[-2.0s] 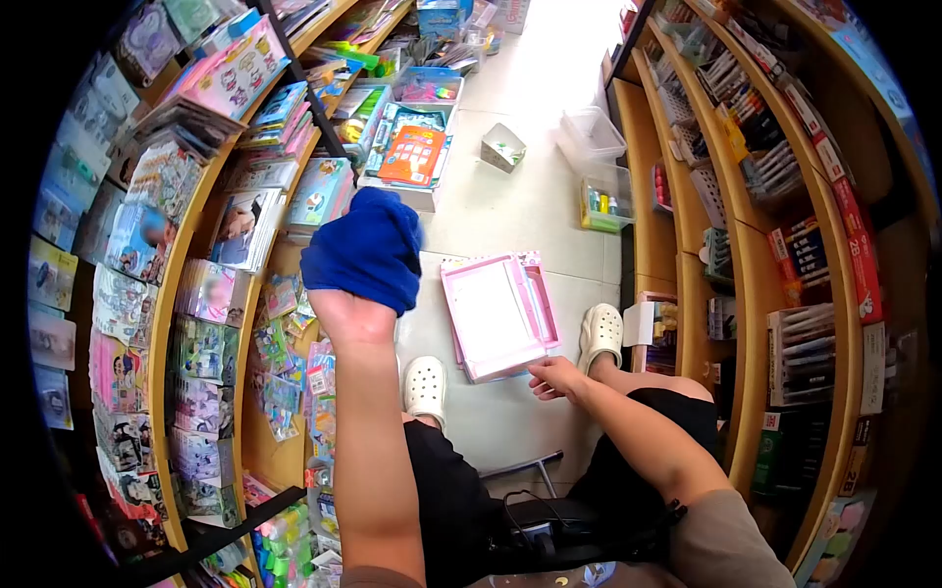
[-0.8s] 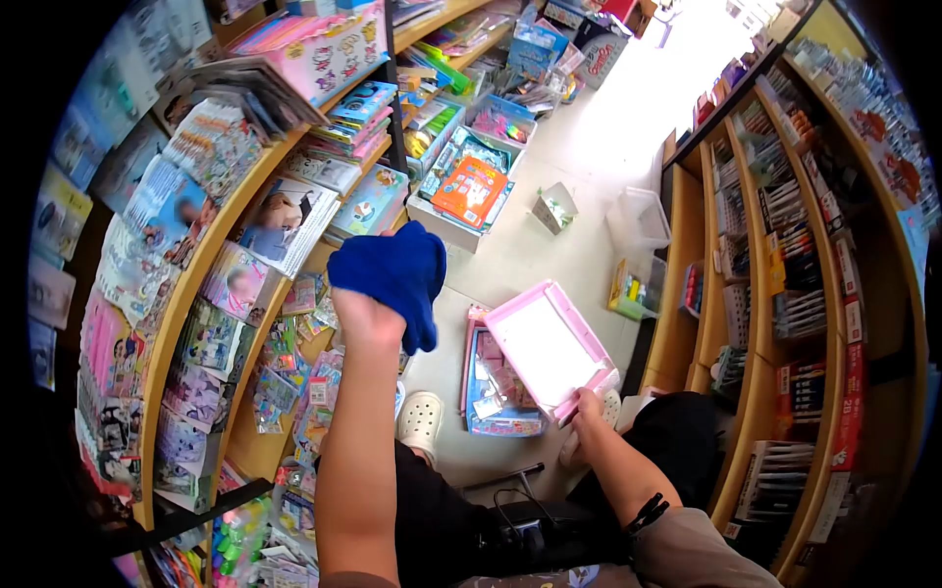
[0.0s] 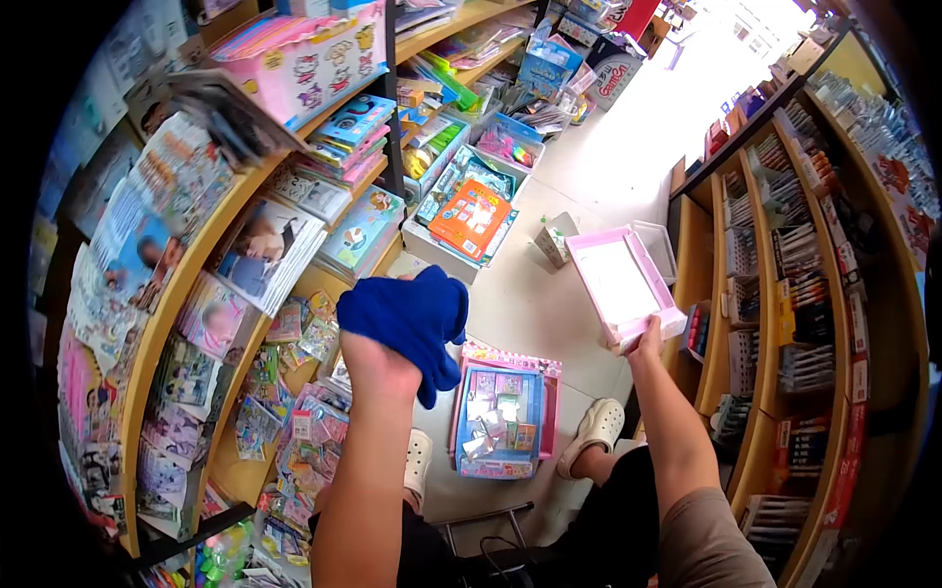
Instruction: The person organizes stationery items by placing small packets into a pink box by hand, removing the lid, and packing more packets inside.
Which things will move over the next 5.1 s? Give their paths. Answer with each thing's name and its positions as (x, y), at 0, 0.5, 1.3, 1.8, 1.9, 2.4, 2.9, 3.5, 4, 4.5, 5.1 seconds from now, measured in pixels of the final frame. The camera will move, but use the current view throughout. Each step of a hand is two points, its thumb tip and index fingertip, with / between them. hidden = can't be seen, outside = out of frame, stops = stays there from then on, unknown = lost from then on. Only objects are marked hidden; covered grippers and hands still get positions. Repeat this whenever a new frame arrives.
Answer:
blue cloth: (408, 320) (469, 320) (470, 314) (484, 311) stops
pink and white box lid: (624, 285) (618, 239) (585, 241) (579, 227) (576, 233) (585, 242) (586, 232) (620, 230) (626, 241) (588, 242) (600, 278)
left hand: (365, 286)/(395, 285) (417, 290)/(443, 288) (429, 288)/(453, 289) (445, 285)/(468, 287) (446, 285)/(469, 286) (434, 291)/(462, 290) (438, 287)/(462, 288) (434, 286)/(459, 286) (438, 286)/(474, 288) stops
right hand: (651, 314)/(644, 318) (624, 247)/(646, 258) (591, 262)/(604, 251) (606, 266)/(606, 254) (607, 265)/(608, 254) (613, 264)/(608, 249) (612, 262)/(605, 247) (631, 263)/(633, 259) (640, 274)/(642, 269) (620, 271)/(612, 255) (623, 315)/(625, 308)

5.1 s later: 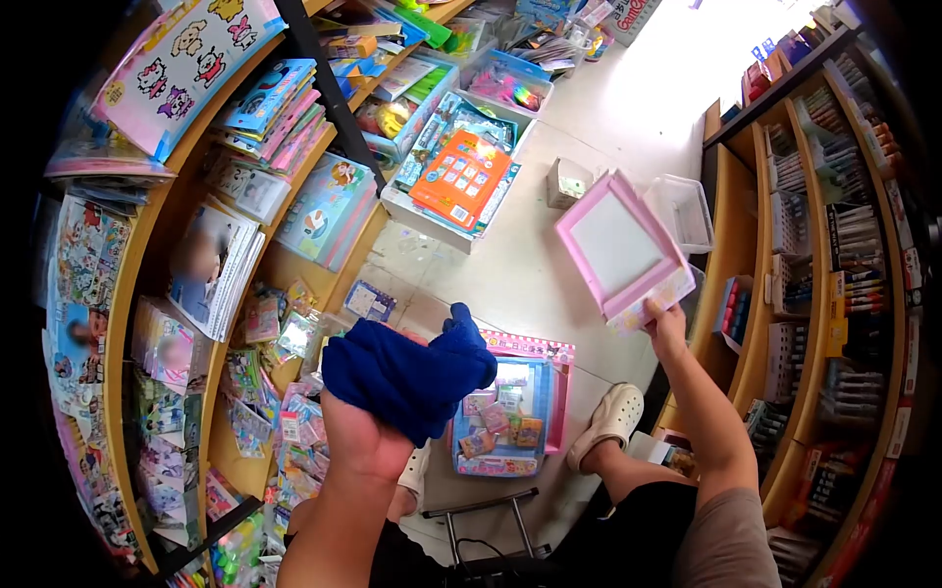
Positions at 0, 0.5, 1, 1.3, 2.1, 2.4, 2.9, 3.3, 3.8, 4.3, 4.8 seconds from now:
blue cloth: (408, 375) (432, 432) (566, 565) (575, 568) (698, 502) (673, 493) (592, 484) (592, 512) (604, 513) (629, 514) (649, 522)
pink and white box lid: (623, 247) (610, 320) stops
small orange and blue packet: (475, 442) (475, 442) (475, 442) (475, 442) (475, 442) (484, 439) (562, 470) (604, 504) (579, 476) (524, 491) (288, 446)
left hand: (350, 337)/(395, 338) (367, 383)/(429, 402) outside/(584, 576) (572, 564)/(582, 560) (489, 460)/(487, 444) (484, 456)/(483, 437) (558, 474)/(570, 453) (597, 523)/(601, 505) (600, 469)/(592, 455) (513, 469)/(520, 461) (275, 439)/(275, 440)
right hand: (647, 300)/(651, 290) (633, 387)/(637, 393) (583, 536)/(565, 519) (624, 517)/(586, 510) (726, 491)/(716, 458) (692, 482)/(675, 456) (580, 498)/(586, 473) (619, 478)/(611, 474) (609, 502)/(603, 493) (685, 486)/(656, 474) (720, 500)/(692, 478)

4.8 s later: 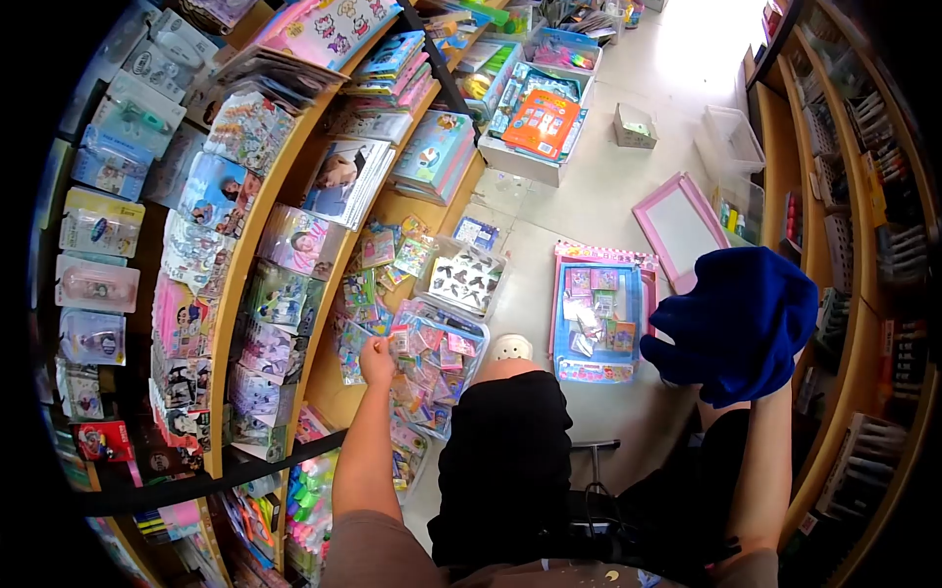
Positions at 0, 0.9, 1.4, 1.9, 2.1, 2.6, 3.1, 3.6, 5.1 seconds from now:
blue cloth: (734, 323) (763, 323) (781, 306) (752, 281) (740, 300) (736, 327) (741, 297) (736, 307) (708, 315)
small pink patterned packet: (592, 328) (592, 328) (592, 328) (587, 314) (605, 307) (725, 304) (715, 304) (712, 301) (430, 338)
left hand: (386, 336)/(385, 340) (474, 298)/(469, 297) (594, 339)/(596, 317) (596, 334)/(596, 314) (623, 314)/(606, 294) (725, 324)/(735, 277) (730, 328)/(745, 265) (712, 329)/(721, 267) (438, 345)/(425, 327)
right hand: (789, 284)/(758, 268) (811, 295)/(776, 272) (778, 307)/(775, 281) (775, 274)/(758, 283) (766, 275)/(747, 290) (743, 283)/(724, 284) (740, 287)/(737, 277) (754, 294)/(741, 299) (736, 288)/(726, 283)

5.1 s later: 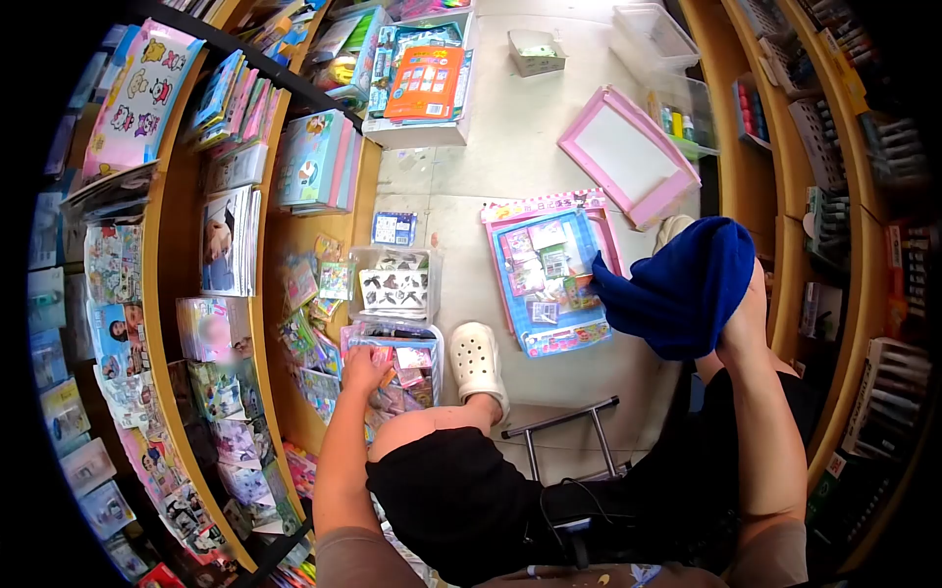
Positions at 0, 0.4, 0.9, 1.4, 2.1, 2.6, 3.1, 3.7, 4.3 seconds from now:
blue cloth: (680, 285) (715, 281) (741, 273) (726, 269) (721, 264) (654, 289) (653, 301) (720, 286) (820, 256)
small purple packet: (543, 312) (543, 312) (547, 309) (551, 306) (545, 314) (586, 291) (615, 286) (650, 239) hidden
left hand: (390, 367)/(372, 352) (401, 339)/(386, 327) (550, 316)/(554, 300) (557, 315)/(553, 299) (557, 330)/(558, 313) (573, 292)/(586, 265) (626, 313)/(615, 293) (677, 246)/(665, 213) (590, 315)/(574, 302)
right hand: (713, 245)/(696, 234) (756, 240)/(737, 226) (788, 244)/(753, 225) (746, 234)/(723, 227) (742, 231)/(720, 215) (642, 295)/(644, 260) (653, 271)/(644, 277) (736, 253)/(721, 261) (841, 234)/(824, 229)

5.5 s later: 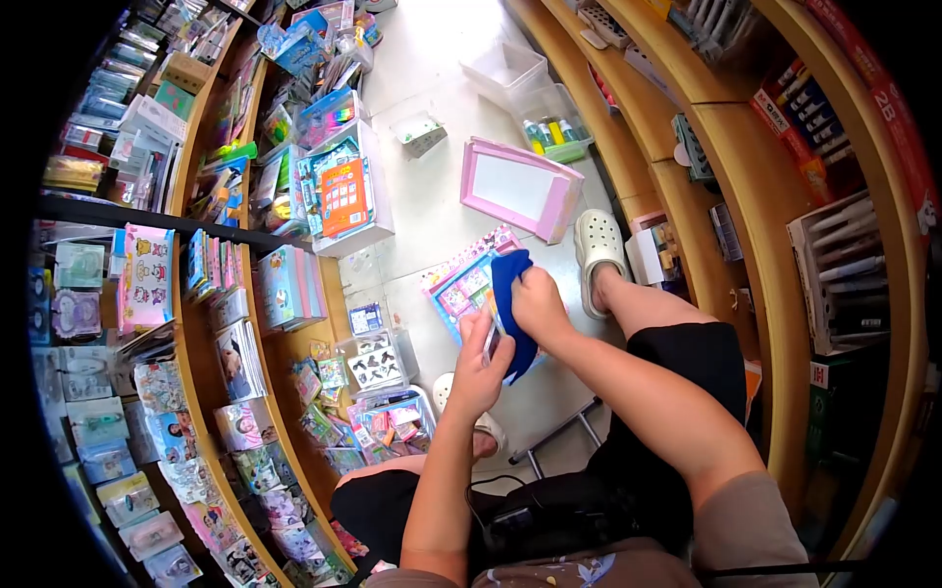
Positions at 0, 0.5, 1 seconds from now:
blue cloth: (511, 304) (502, 292) (516, 281)
small orange and yellow packet: (490, 331) (472, 269) (485, 286)
left hand: (503, 335)/(484, 300) (480, 276)/(473, 249) (466, 272)/(487, 256)
right hand: (507, 286)/(508, 289) (494, 271)/(484, 277) (519, 283)/(517, 276)

